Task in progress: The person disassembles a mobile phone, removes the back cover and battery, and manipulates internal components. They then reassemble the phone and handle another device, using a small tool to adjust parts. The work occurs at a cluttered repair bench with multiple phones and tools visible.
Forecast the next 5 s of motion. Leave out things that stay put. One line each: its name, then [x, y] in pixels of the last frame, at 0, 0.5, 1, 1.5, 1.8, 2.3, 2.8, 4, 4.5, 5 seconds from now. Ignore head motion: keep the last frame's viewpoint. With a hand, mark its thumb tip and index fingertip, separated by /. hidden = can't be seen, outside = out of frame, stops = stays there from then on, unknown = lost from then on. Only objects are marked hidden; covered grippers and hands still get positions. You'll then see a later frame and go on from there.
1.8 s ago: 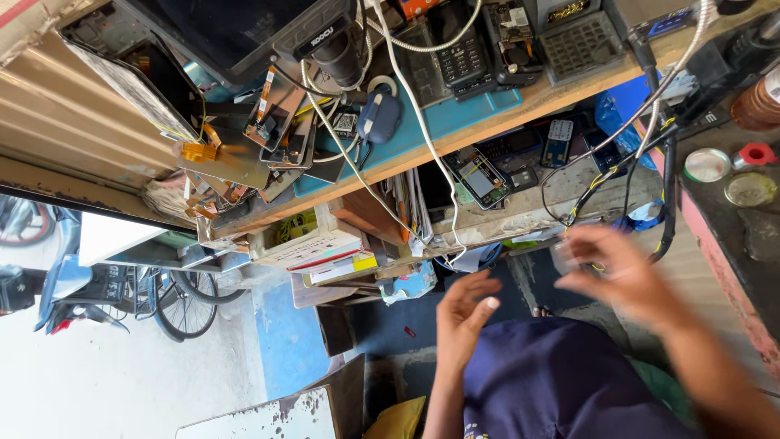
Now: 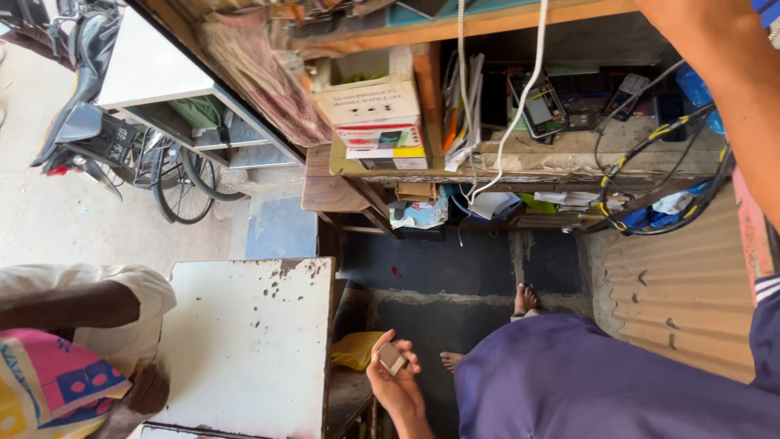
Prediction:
small LCD screen module: [391, 357] [348, 393] [336, 410] [321, 411] [297, 414] [272, 399] [270, 399] hidden hidden hidden
phone circuit board: hidden hidden hidden hidden [158, 412] [115, 399] [148, 393] [145, 369] [169, 364] [138, 381]
grey phone middle frame: hidden hidden hidden [485, 202] [324, 327] [285, 345] [293, 346] [292, 357] [287, 368] [292, 368]
black phone front cover with keypad: hidden hidden hidden hidden [270, 348] [235, 372] [245, 372] [238, 363] stops
left hand: [373, 351]/[390, 326] [332, 378]/[353, 353] [322, 397]/[339, 369] [317, 394]/[326, 370] [312, 397]/[306, 385] [296, 381]/[272, 392] [295, 376]/[272, 395] [278, 370]/[267, 373] [276, 382]/[262, 388] [277, 384]/[264, 388]

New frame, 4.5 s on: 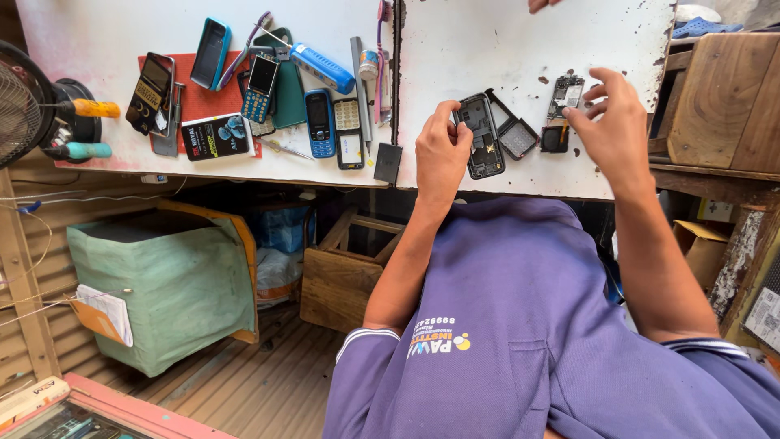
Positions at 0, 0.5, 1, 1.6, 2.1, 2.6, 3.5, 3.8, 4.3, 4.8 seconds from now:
grey phone middle frame: [480, 137] [479, 142] [479, 147] [484, 140] [489, 141] [497, 141] [497, 141] [499, 142] [512, 143] [552, 130]
black phone back cover: hidden hidden [497, 141] hidden hidden hidden [475, 140] [472, 144] [474, 166] [457, 167]
left hand: [464, 122]/[457, 102] [462, 128]/[457, 108] [459, 134]/[455, 114] [486, 184]/[450, 115] [481, 189]/[463, 121] [478, 186]/[472, 121] [473, 171]/[476, 112] [476, 166]/[474, 117] [464, 180]/[467, 140] [441, 182]/[444, 147]
right hand: [565, 111]/[588, 75] [504, 178]/[493, 156] [504, 179]/[494, 160] [504, 167]/[511, 123] [509, 175]/[493, 163] [518, 173]/[504, 162] [517, 181]/[506, 159] [514, 185]/[504, 160] [531, 183]/[528, 155] [578, 170]/[572, 143]

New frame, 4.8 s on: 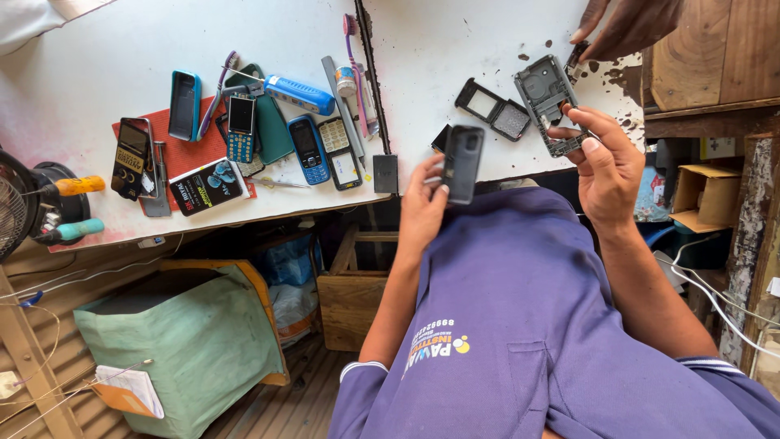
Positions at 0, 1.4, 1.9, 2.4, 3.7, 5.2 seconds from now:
phone circuit board: [575, 57] [567, 114] [571, 121] [567, 153] [497, 164] [578, 206]
grey phone middle frame: [552, 105] [445, 161] [457, 161] [479, 156] [495, 146] [521, 183]
black phone back cover: [462, 163] [415, 144] stops
left hand: [446, 182]/[442, 147] [423, 149]/[444, 121] [436, 151]/[433, 118] [462, 150]/[456, 112] [482, 152]/[462, 110] [515, 193]/[514, 174]
right hand: [588, 140]/[576, 113] [574, 119]/[542, 94] [567, 119]/[564, 83] [568, 111]/[563, 101] [512, 177]/[515, 143] [542, 175]/[546, 151]

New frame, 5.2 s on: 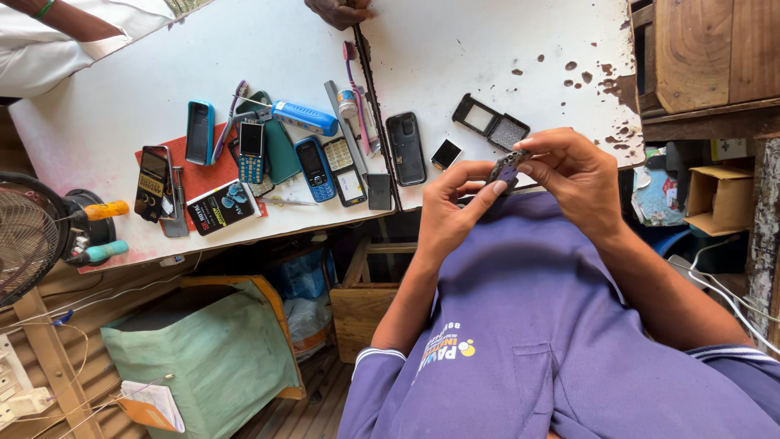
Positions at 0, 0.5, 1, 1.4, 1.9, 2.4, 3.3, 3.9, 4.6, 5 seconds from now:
phone circuit board: [505, 174] [499, 184] [502, 181] [507, 190] [507, 189] [505, 189] [516, 157] [499, 174] [505, 222] [501, 224]
grey phone middle frame: [505, 177] [504, 185] [500, 181] [506, 193] [505, 192] [504, 191] [515, 158] [499, 174] [505, 222] [501, 224]
left hand: [499, 186]/[498, 169] [508, 186]/[503, 167] [512, 185]/[504, 166] [505, 185]/[507, 164] [503, 184]/[506, 164] [498, 182]/[501, 161] [474, 170]/[466, 138] [481, 167]/[472, 137] [498, 220]/[491, 189] [486, 211]/[484, 192]
right hand: [525, 168]/[526, 145] [522, 169]/[519, 140] [526, 172]/[527, 140] [526, 166]/[521, 152] [525, 168]/[525, 160] [532, 176]/[521, 162] [544, 162]/[552, 127] [511, 184]/[508, 161] [521, 219]/[523, 208] [517, 226]/[515, 215]

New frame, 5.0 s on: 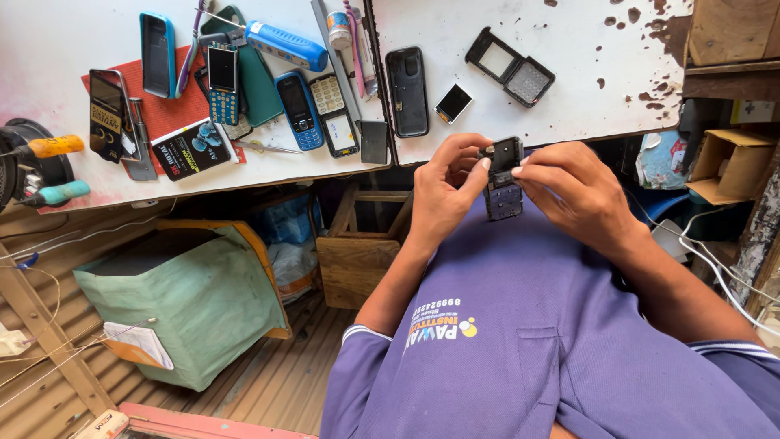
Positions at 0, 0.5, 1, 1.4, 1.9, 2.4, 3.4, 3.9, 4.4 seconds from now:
left hand: [488, 163]/[487, 141] [493, 153]/[496, 136] [491, 153]/[495, 141] [492, 155]/[497, 141] [489, 157]/[495, 146] [493, 155]/[495, 149] [495, 150]/[497, 143] [496, 148]/[496, 140] [501, 157]/[501, 128]
right hand: [520, 182]/[521, 171] [520, 181]/[516, 167] [516, 169]/[514, 152] [517, 164]/[518, 146] [517, 167]/[514, 151] [516, 169]/[511, 152] [513, 167]/[515, 149] [514, 159]/[512, 147] [524, 149]/[524, 136]

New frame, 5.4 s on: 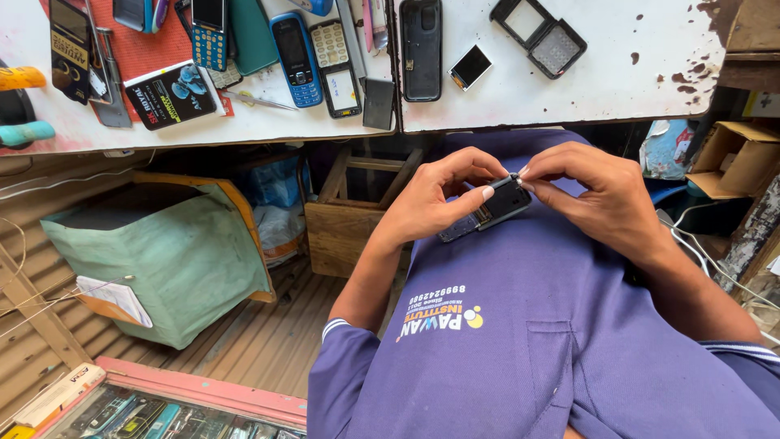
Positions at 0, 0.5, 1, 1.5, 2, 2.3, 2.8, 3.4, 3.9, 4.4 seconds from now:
small LCD screen module: [470, 67] [470, 67] [470, 67] [470, 67] [470, 67] [470, 67] [495, 59] [581, 9] [580, 7] [568, 19]
phone circuit board: [485, 211] [495, 204] [493, 204] [490, 160] [454, 117] [405, 110] [414, 112] [427, 106] stops
grey phone middle frame: [485, 211] [494, 199] [490, 195] [490, 160] [454, 116] [405, 109] [414, 111] [427, 106] stops
black phone front cover with keypad: [537, 34] [537, 34] [537, 34] [537, 34] [544, 24] [573, 22] [584, 19] [584, 19] [584, 19] [575, 26]
left hand: [491, 194]/[502, 175] [504, 204]/[505, 177] [499, 194]/[501, 171] [490, 155]/[498, 122] [450, 111]/[451, 87] [400, 108]/[397, 84] [405, 107]/[405, 85] [420, 99]/[422, 83] [423, 102]/[425, 87] [423, 103]/[425, 88]
right hand: [533, 187]/[527, 169] [523, 201]/[515, 179] [517, 198]/[510, 173] [536, 121]/[537, 95] [544, 52]/[558, 7] [555, 57]/[567, 17] [491, 78]/[488, 46] [580, 35]/outside [585, 39]/[603, 6] [577, 46]/[588, 21]

